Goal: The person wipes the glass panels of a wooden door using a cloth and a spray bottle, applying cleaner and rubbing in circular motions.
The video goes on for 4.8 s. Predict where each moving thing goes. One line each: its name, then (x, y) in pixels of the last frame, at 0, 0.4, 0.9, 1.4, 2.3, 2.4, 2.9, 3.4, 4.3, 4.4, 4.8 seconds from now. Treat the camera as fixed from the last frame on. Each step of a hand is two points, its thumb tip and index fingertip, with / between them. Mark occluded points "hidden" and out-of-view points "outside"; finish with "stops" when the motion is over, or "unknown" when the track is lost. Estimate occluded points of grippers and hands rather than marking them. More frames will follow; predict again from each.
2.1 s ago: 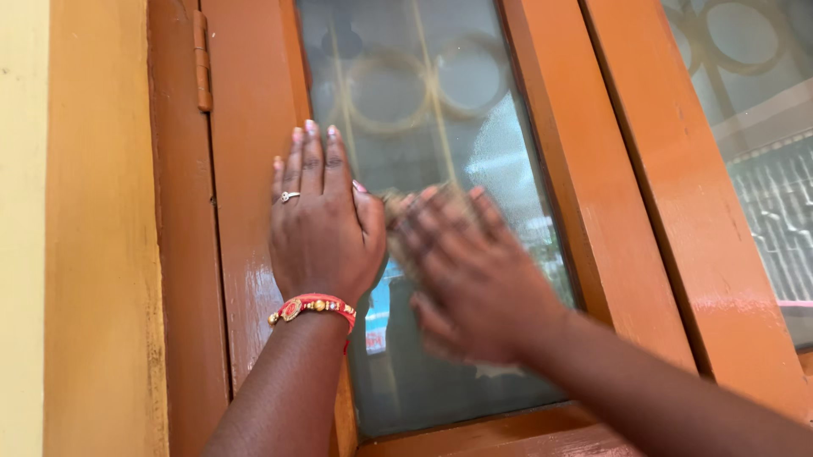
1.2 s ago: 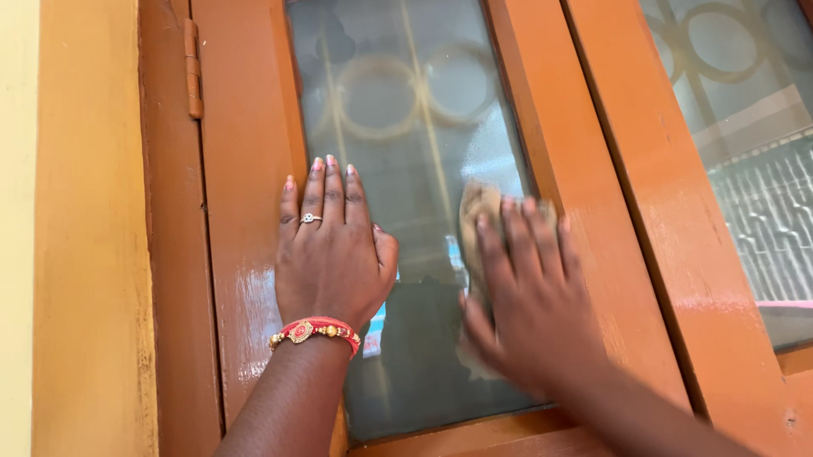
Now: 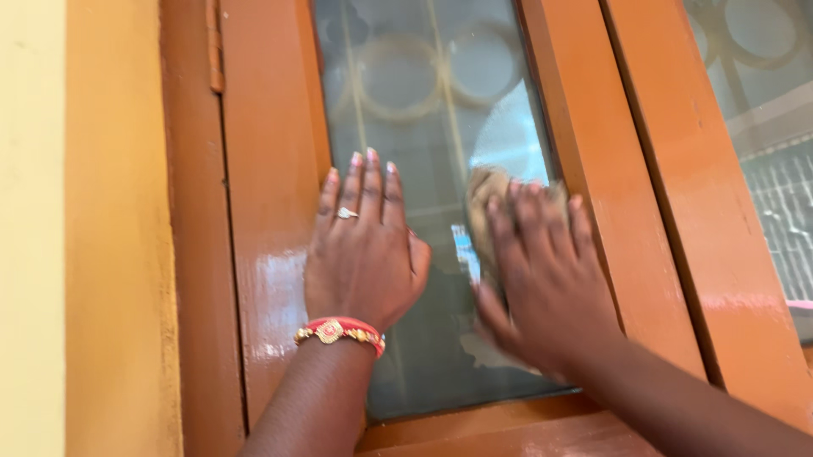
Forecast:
beige cleaning cloth: (495, 216) (501, 177) (414, 351) (499, 159) (591, 174) (600, 135) (579, 66) (615, 20) outside outside outside
left hand: (410, 232)/(385, 167) (409, 234)/(386, 169) (402, 229)/(386, 165) (405, 234)/(386, 171) (413, 227)/(391, 167) (410, 231)/(389, 171) (596, 178)/(552, 108) (646, 137)/(608, 69) (654, 98)/(622, 34) (651, 99)/(615, 32) (670, 90)/outside
right hand: (479, 288)/(496, 206) (475, 237)/(501, 163) (446, 434)/(387, 384) (495, 213)/(501, 145) (605, 226)/(604, 149) (611, 179)/(610, 104) (607, 112)/(586, 42) (634, 60)/(618, 2) (609, 9)/outside outside outside

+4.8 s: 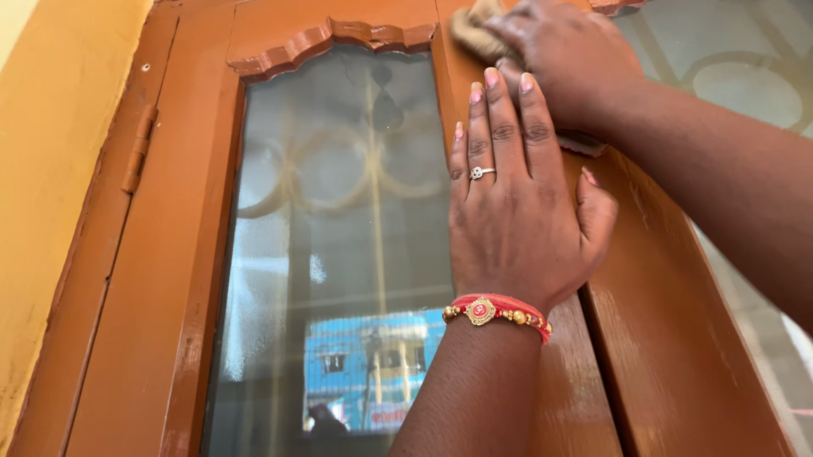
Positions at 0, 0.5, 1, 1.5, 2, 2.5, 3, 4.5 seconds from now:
beige cleaning cloth: (489, 38) (573, 124) (603, 140) (635, 125) (582, 140) (636, 142) (737, 125) (780, 49)
left hand: (580, 176)/(517, 77) (684, 244)/(563, 122) (608, 232)/(551, 162) (593, 258)/(551, 167) (558, 251)/(525, 156) (672, 283)/(596, 196) (678, 297)/(599, 206) (735, 133)/(672, 76)
right hand: (497, 72)/(486, 25) (580, 194)/(575, 128) (617, 204)/(610, 133) (642, 194)/(642, 123) (575, 218)/(573, 144) (660, 198)/(645, 137) (741, 175)/(745, 123) (751, 51)/(750, 39)

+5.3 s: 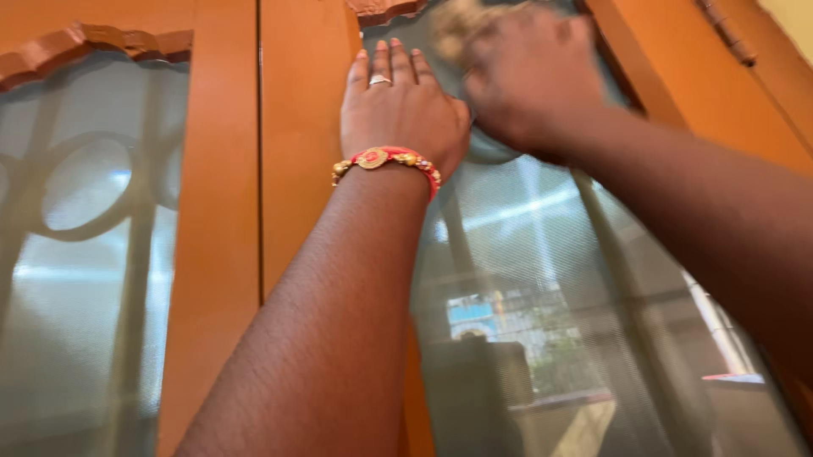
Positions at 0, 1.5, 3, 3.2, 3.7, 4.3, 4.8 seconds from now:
beige cleaning cloth: (467, 36) (563, 89) (571, 124) (527, 145) (519, 139) (587, 141) (503, 365)
left hand: (445, 93)/(406, 46) (463, 179)/(408, 109) (469, 210)/(419, 156) (470, 203)/(419, 147) (470, 199)/(411, 141) (476, 233)/(421, 170) (468, 234)/(417, 170)
right hand: (476, 82)/(475, 48) (563, 146)/(565, 90) (565, 191)/(565, 120) (511, 231)/(517, 164) (491, 208)/(500, 149) (564, 209)/(583, 139) outside/(466, 391)

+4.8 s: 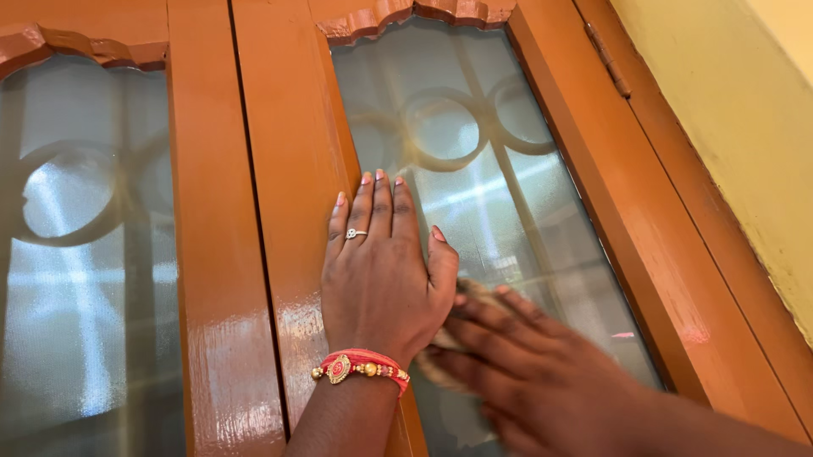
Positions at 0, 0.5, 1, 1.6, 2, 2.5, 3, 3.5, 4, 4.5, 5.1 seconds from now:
beige cleaning cloth: (460, 330) (495, 204) (551, 227) (493, 280) (468, 305) (632, 399) (470, 207) (497, 158) (510, 168) (480, 60) (494, 76)
left hand: (433, 233)/(390, 182) (435, 241)/(391, 190) (455, 291)/(405, 216) (463, 322)/(412, 245) (472, 320)/(422, 248) (475, 323)/(423, 257) (480, 302)/(433, 224) (451, 217)/(411, 150) (454, 210)/(412, 142) (450, 211)/(403, 148) (455, 209)/(407, 148)
right hand: (488, 410)/(434, 351) (492, 271)/(494, 209) (559, 296)/(566, 230) (505, 364)/(494, 289) (439, 390)/(433, 328) (658, 438)/(654, 421) (470, 275)/(458, 227) (513, 199)/(490, 148) (512, 218)/(500, 165) (473, 114)/(485, 67) (486, 133)/(495, 83)

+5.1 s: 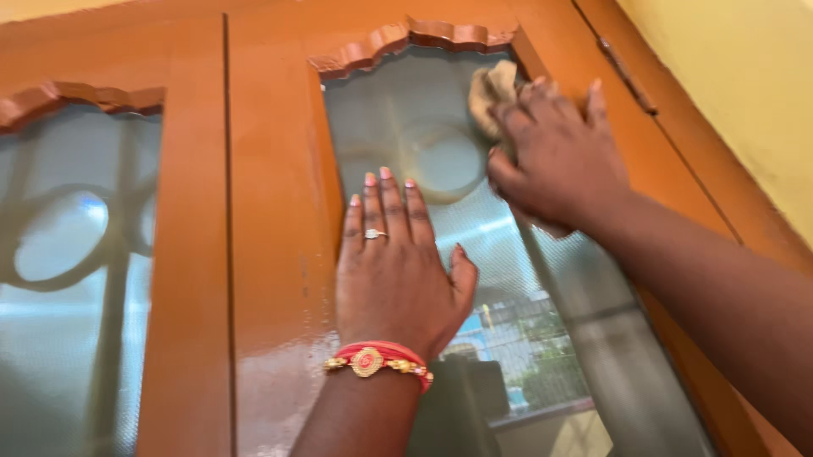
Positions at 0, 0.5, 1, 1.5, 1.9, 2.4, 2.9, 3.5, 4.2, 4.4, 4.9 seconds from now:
beige cleaning cloth: (498, 102) (557, 251) (509, 125) (348, 83) (428, 239) (507, 132) (568, 261) (390, 255) (246, 128) (282, 82) (256, 95)
left hand: (454, 248)/(400, 183) (456, 249)/(401, 183) (432, 257)/(397, 191) (401, 238)/(357, 146) (386, 224)/(336, 156) (426, 254)/(389, 190) (471, 374)/(418, 279) (266, 320)/(250, 238) (228, 213)/(202, 148) (213, 183)/(188, 130) (222, 193)/(197, 138)
right hand: (492, 162)/(501, 109) (581, 344)/(581, 265) (503, 192)/(516, 127) (358, 127)/(358, 94) (432, 361)/(404, 286) (498, 202)/(505, 137) (586, 348)/(570, 264) (418, 332)/(396, 263) (232, 188)/(224, 129) (275, 112)/(277, 72) (225, 150)/(231, 103)

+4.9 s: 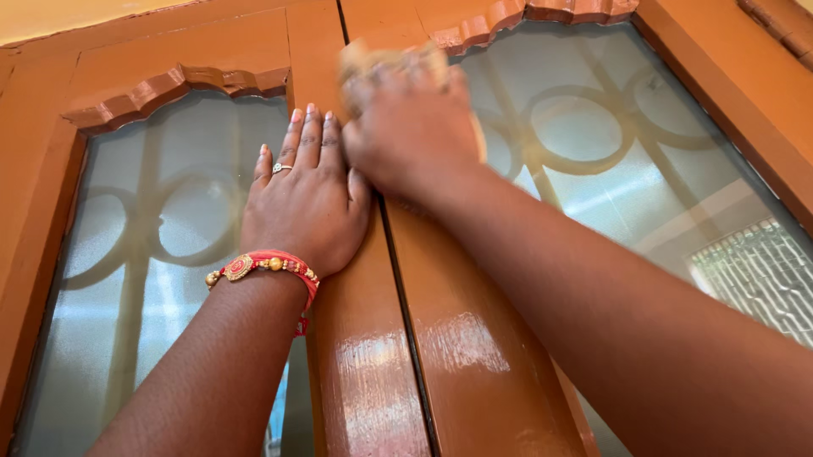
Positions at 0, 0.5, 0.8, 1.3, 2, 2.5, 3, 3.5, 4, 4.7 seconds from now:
beige cleaning cloth: (387, 70) (393, 112) (396, 120) (378, 126) (393, 119) (398, 123) (402, 129) (410, 172) (417, 160) (437, 142)
left hand: (354, 170)/(324, 116) (358, 188)/(327, 136) (369, 206)/(339, 145) (376, 206)/(340, 148) (374, 212)/(341, 153) (374, 218)/(352, 154) (376, 219)/(354, 159) (380, 236)/(355, 175) stops
right hand: (357, 126)/(356, 80) (378, 184)/(370, 129) (392, 194)/(378, 142) (395, 183)/(365, 133) (392, 183)/(374, 127) (393, 192)/(380, 135) (394, 203)/(382, 144) (416, 249)/(393, 184) (419, 235)/(400, 171) (434, 209)/(431, 141)

